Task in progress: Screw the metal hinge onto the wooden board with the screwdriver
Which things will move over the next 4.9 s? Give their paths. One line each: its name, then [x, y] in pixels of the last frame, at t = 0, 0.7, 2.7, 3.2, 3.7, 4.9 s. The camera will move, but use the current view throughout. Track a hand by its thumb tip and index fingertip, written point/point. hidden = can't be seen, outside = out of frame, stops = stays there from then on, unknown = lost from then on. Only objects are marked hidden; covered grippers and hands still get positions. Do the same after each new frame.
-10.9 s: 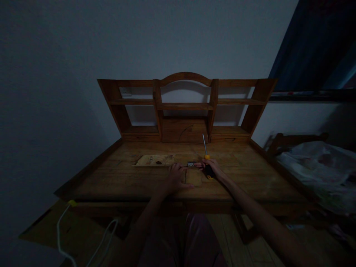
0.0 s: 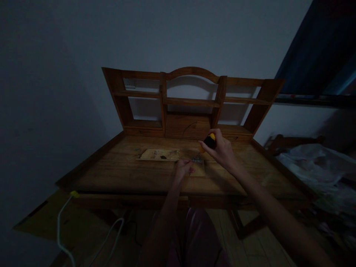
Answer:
right hand: [202, 143]/[208, 135] [197, 142]/[197, 134] [209, 142]/[213, 140] [208, 142]/[212, 141] [203, 142]/[207, 138] [198, 138]/[195, 131]

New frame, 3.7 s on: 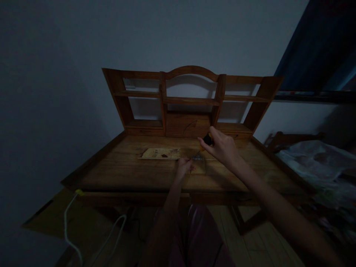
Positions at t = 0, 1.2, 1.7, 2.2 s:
right hand: [203, 140]/[207, 136] [198, 136]/[195, 130] [196, 138]/[194, 129] [199, 143]/[199, 136]

